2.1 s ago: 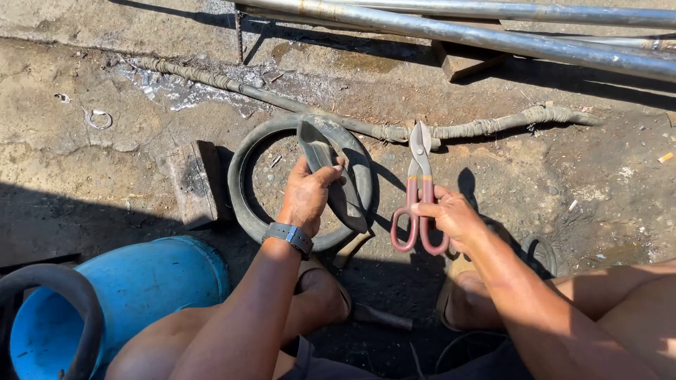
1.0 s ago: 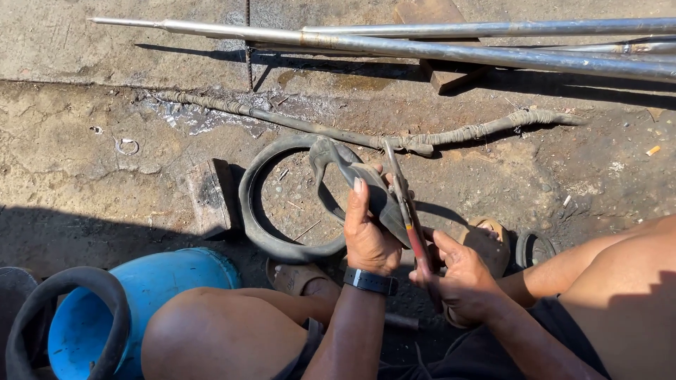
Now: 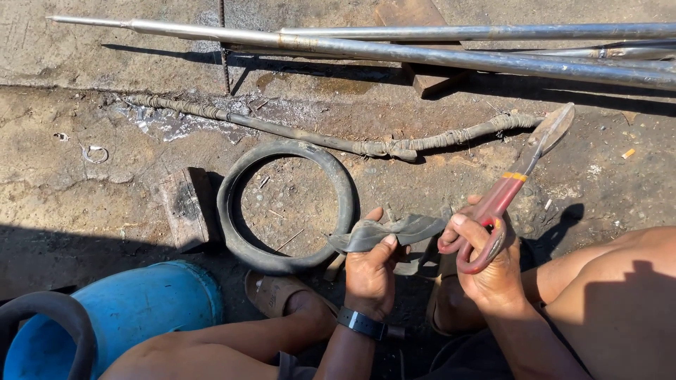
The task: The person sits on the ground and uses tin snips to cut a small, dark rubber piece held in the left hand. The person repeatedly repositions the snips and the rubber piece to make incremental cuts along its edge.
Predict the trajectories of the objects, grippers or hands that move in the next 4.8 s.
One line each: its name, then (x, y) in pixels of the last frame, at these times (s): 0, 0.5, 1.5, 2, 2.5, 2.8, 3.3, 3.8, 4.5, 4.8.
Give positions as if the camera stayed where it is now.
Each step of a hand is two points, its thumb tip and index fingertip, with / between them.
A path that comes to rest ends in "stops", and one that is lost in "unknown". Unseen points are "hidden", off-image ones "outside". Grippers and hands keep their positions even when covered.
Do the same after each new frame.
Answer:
red-handled tin snips: (513, 179) (394, 261) (383, 262) (382, 257) (383, 259) (380, 255) stops
dark rubber inner tube piece: (388, 234) (334, 198) stops
left hand: (393, 237)/(381, 212) (334, 206)/(321, 193) (335, 204)/(327, 193) (320, 194)/(325, 198) (318, 194)/(322, 191) (323, 194)/(325, 192) (324, 193)/(327, 193) (325, 192)/(328, 193) (323, 192)/(328, 195) (328, 193)/(332, 194)
right hand: (458, 219)/(470, 198) (402, 307)/(393, 285) (391, 303)/(384, 278) (388, 299)/(416, 293) (394, 300)/(385, 272) (388, 294)/(380, 278) (391, 293)/(385, 277) (390, 294)/(385, 267) (389, 293)/(385, 278) (395, 290)/(384, 275)

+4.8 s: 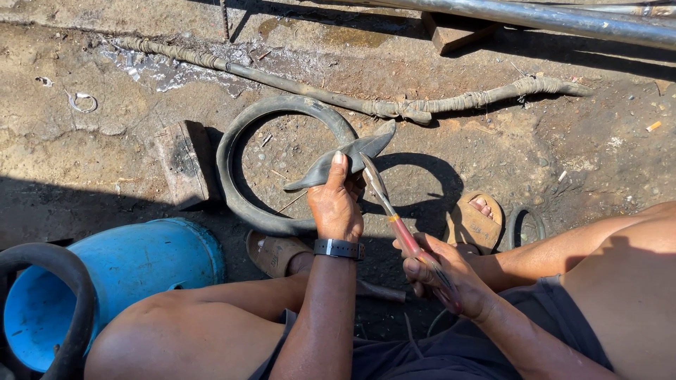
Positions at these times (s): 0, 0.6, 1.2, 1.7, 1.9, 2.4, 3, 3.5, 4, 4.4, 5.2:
red-handled tin snips: (396, 222) (399, 223) (401, 228) (401, 229) (403, 224) (402, 227) (404, 222) (407, 219) (410, 222) (426, 227) (418, 240)
dark rubber inner tube piece: (344, 158) (346, 159) (345, 159) (340, 157) (343, 158) (341, 157) (356, 160) (356, 159) (364, 158) (380, 150) (348, 145)
left hand: (339, 156)/(342, 157) (341, 157)/(347, 162) (337, 154)/(340, 157) (331, 153)/(337, 160) (336, 155)/(343, 160) (332, 151)/(341, 159) (344, 156)/(348, 160) (350, 160)/(353, 161) (349, 166)/(358, 165) (340, 133)/(364, 147) (337, 169)/(353, 151)
right hand: (407, 260)/(394, 245) (409, 262)/(396, 245) (416, 270)/(401, 246) (422, 272)/(401, 249) (422, 265)/(408, 256) (426, 269)/(400, 246) (425, 263)/(401, 244) (425, 262)/(404, 244) (412, 269)/(421, 252) (429, 274)/(433, 233) (419, 287)/(420, 239)

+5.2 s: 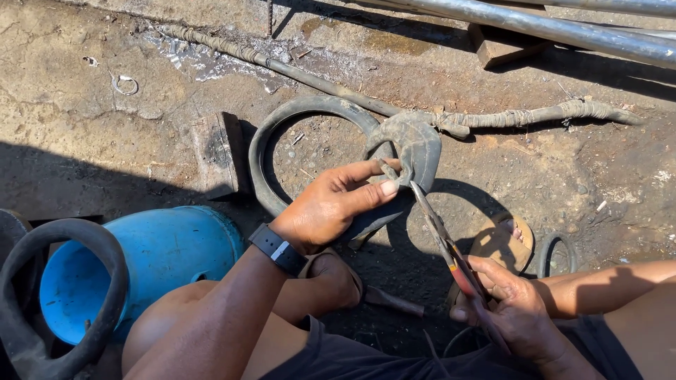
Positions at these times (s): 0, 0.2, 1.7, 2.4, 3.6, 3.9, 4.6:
red-handled tin snips: (454, 265) (453, 266) (457, 284) (459, 192) (446, 218) (494, 224) (460, 293)
dark rubber inner tube piece: (404, 164) (409, 168) (387, 194) (428, 253) (416, 208) (415, 191) (390, 182)
left hand: (391, 189)/(405, 169) (395, 190)/(402, 177) (378, 192)/(365, 194) (468, 232)/(448, 229) (433, 230)/(426, 208) (411, 222)/(413, 193) (393, 211)/(394, 180)
right hand: (452, 315)/(456, 264) (452, 315)/(457, 261) (473, 311)/(451, 294) (446, 262)/(451, 232) (445, 249)/(456, 219) (492, 291)/(476, 239) (503, 366)/(447, 307)

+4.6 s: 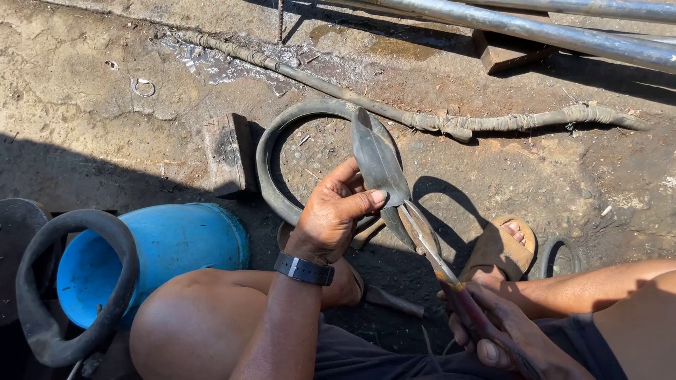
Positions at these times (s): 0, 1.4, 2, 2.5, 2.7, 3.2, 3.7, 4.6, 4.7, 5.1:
red-handled tin snips: (449, 280) (451, 283) (452, 283) (454, 284) (455, 280) (455, 276) (457, 285) (470, 296) (470, 294) (466, 291)
dark rubber inner tube piece: (382, 171) (380, 163) (381, 164) (385, 168) (389, 172) (393, 173) (398, 183) (402, 195) stops
left hand: (384, 198)/(386, 169) (385, 197)/(380, 154) (387, 199)/(380, 155) (394, 204)/(386, 160) (401, 210)/(393, 164) (405, 215)/(394, 164) (387, 180)/(383, 201) (404, 217)/(410, 205) (402, 217)/(408, 206) (404, 219)/(405, 212)
right hand: (486, 346)/(438, 296) (474, 280)/(441, 294) (471, 300)/(443, 291) (469, 337)/(454, 289) (481, 279)/(443, 295) (472, 323)/(453, 279) (459, 340)/(456, 288) (491, 289)/(461, 311) (479, 335)/(459, 295) (480, 344)/(460, 292)

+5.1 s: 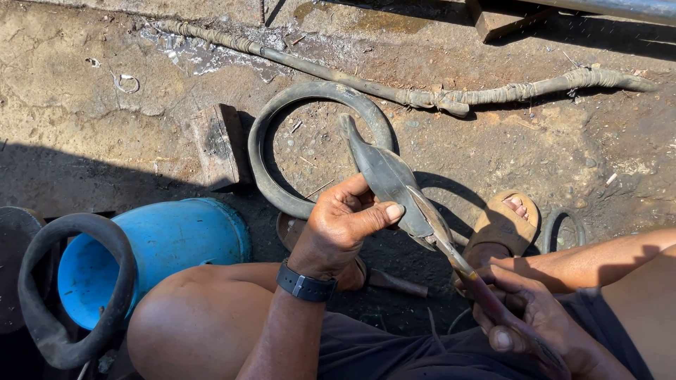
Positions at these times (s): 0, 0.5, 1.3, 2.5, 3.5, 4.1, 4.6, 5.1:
dark rubber inner tube piece: (390, 182) (389, 183) (375, 179) (384, 184) (376, 181) (385, 185) (387, 187) (377, 178)
left hand: (398, 209)/(400, 201) (396, 209)/(400, 192) (379, 195)/(381, 177) (395, 210)/(390, 184) (385, 200)/(384, 182) (394, 207)/(391, 181) (400, 213)/(394, 171) (386, 200)/(385, 178)
right hand: (485, 331)/(462, 277) (480, 334)/(474, 265) (473, 336)/(461, 281) (476, 335)/(473, 271) (480, 338)/(464, 276) stops

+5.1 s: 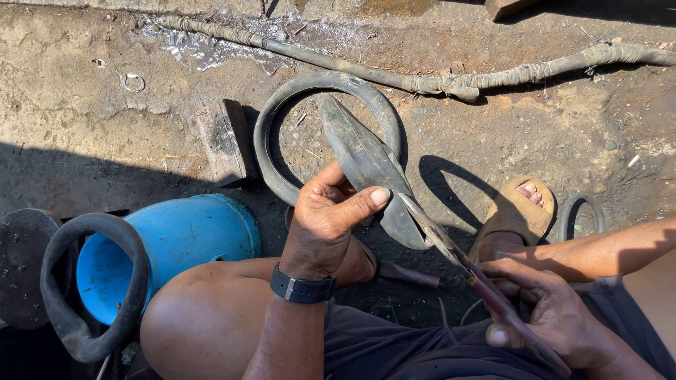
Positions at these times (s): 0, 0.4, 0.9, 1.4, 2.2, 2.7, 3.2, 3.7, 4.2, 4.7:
red-handled tin snips: (474, 277) (476, 277) (473, 272) (474, 272) (478, 271) (474, 268) (473, 265) (472, 261) (476, 267) (475, 269)
dark rubber inner tube piece: (374, 171) (384, 176) (386, 175) (385, 178) (385, 179) (389, 180) (394, 181) (375, 172) (378, 172) (381, 173)
left hand: (384, 194)/(383, 171) (392, 198)/(390, 169) (398, 200)/(394, 173) (398, 207)/(389, 170) (393, 197)/(393, 176) (398, 194)/(396, 171) (403, 202)/(397, 176) (378, 183)/(378, 158) (383, 188)/(382, 162) (388, 192)/(387, 161)
right hand: (488, 335)/(472, 269) (485, 334)/(471, 270) (482, 331)/(467, 270) (484, 329)/(471, 267) (491, 328)/(473, 271) (489, 326)/(477, 263) (487, 324)/(479, 262) (485, 322)/(482, 259) (490, 328)/(481, 263) (486, 329)/(473, 266)

